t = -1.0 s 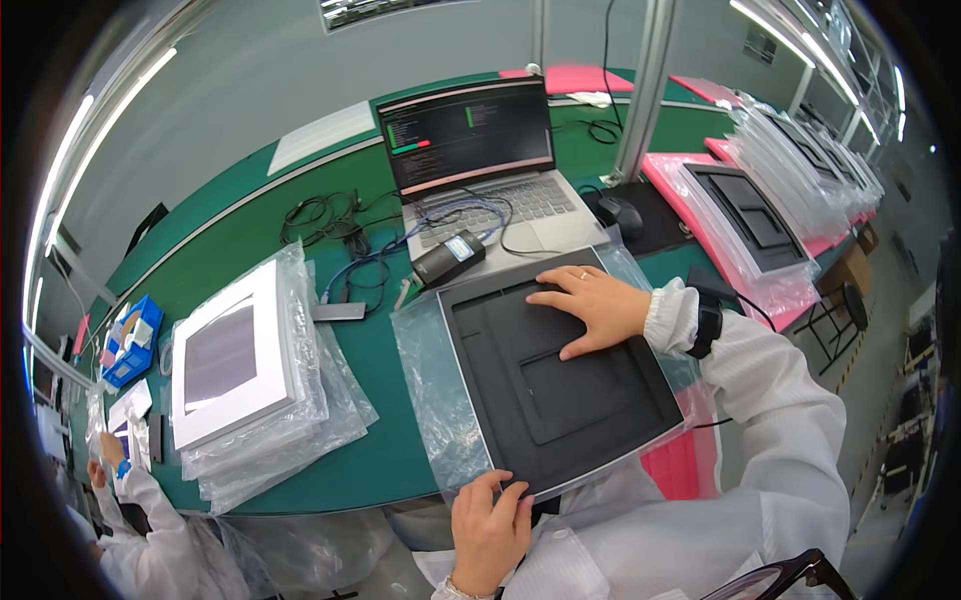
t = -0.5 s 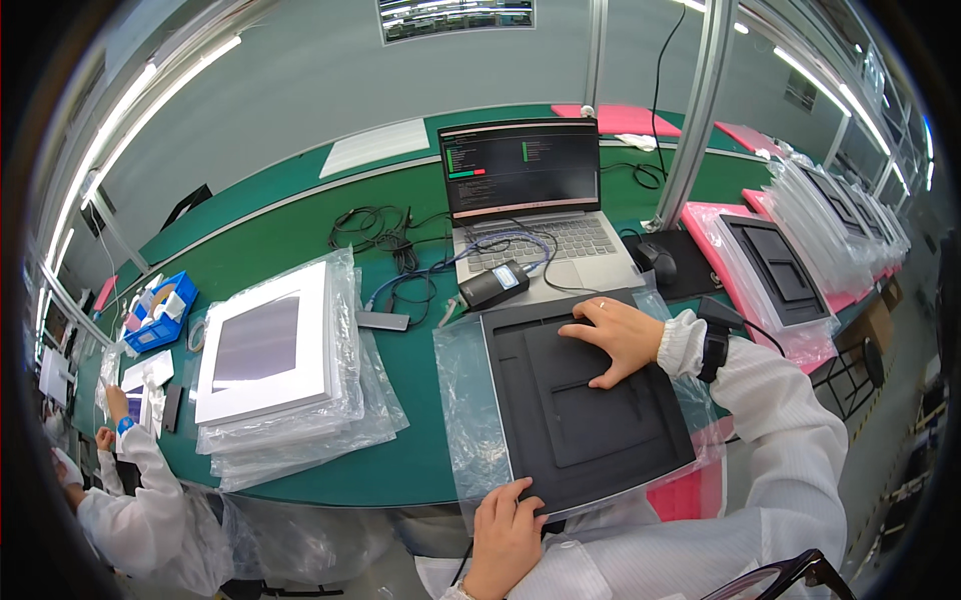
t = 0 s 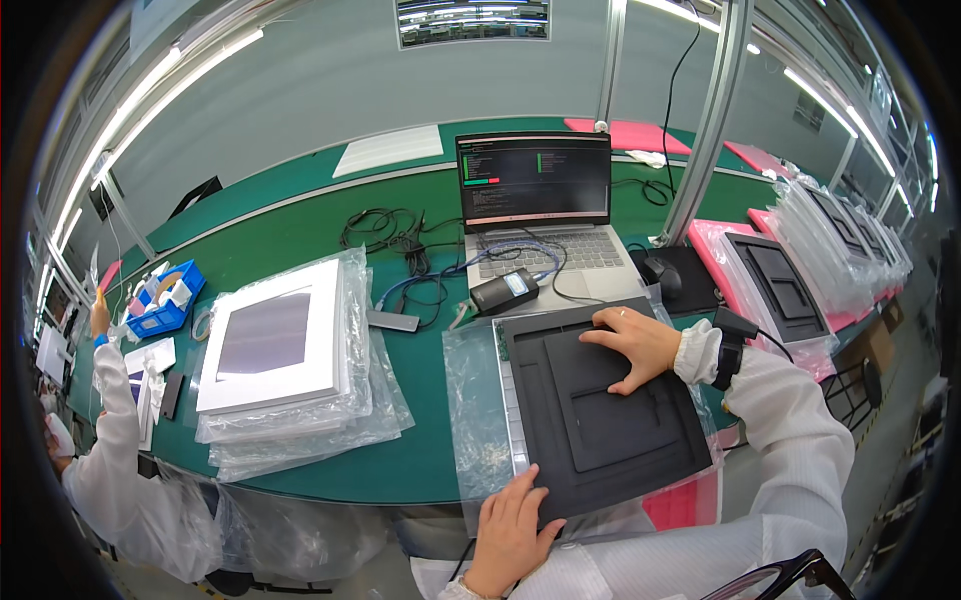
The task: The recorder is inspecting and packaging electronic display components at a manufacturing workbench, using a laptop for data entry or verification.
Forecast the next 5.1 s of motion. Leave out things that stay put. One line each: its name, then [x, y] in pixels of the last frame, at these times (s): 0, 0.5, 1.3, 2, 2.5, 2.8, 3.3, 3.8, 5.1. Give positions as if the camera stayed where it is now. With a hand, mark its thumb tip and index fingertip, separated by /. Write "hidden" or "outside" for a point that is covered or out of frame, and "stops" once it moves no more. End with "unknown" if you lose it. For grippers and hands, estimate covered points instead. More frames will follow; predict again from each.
black plastic back cover: [604, 405] [605, 409] [587, 417] stops
left hand: [560, 521]/[544, 496] [551, 515]/[514, 481] [547, 532]/[504, 490] [517, 511]/[508, 506] [514, 509]/[505, 506] [512, 508]/[504, 505] [514, 508]/[506, 506] [515, 508]/[507, 506] [478, 528]/[475, 528]
right hand: [616, 387]/[587, 336] [615, 391]/[586, 340] [586, 381]/[569, 342] [494, 324]/[481, 323] [507, 335]/[493, 333] [506, 336]/[492, 331] [505, 338]/[493, 332] [503, 343]/[496, 337] [664, 261]/[666, 248]

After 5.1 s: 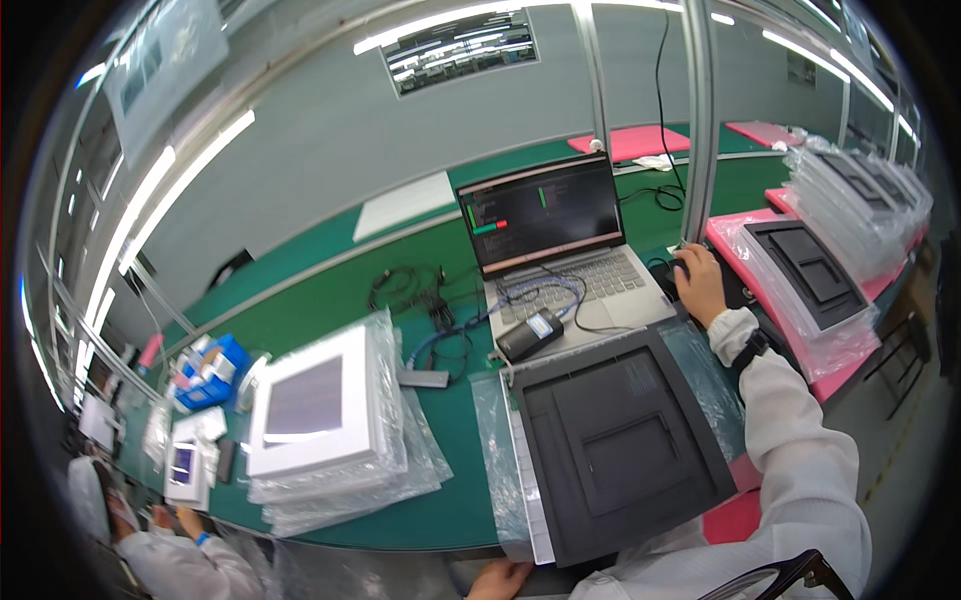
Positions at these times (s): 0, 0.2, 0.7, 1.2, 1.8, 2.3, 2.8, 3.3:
black computer mouse: [683, 273] [667, 281] stops
left hand: [530, 563]/[528, 564] [501, 571]/[502, 569] [428, 352]/[435, 369] [438, 349]/[444, 369] [435, 351]/[442, 369] [437, 352]/[444, 370] [483, 388]/[480, 385] [500, 411]/[497, 406]
right hand: [679, 270]/[679, 256] [661, 283]/[666, 266] [659, 299]/[660, 284] [661, 297]/[662, 282] [664, 293]/[669, 278] stops

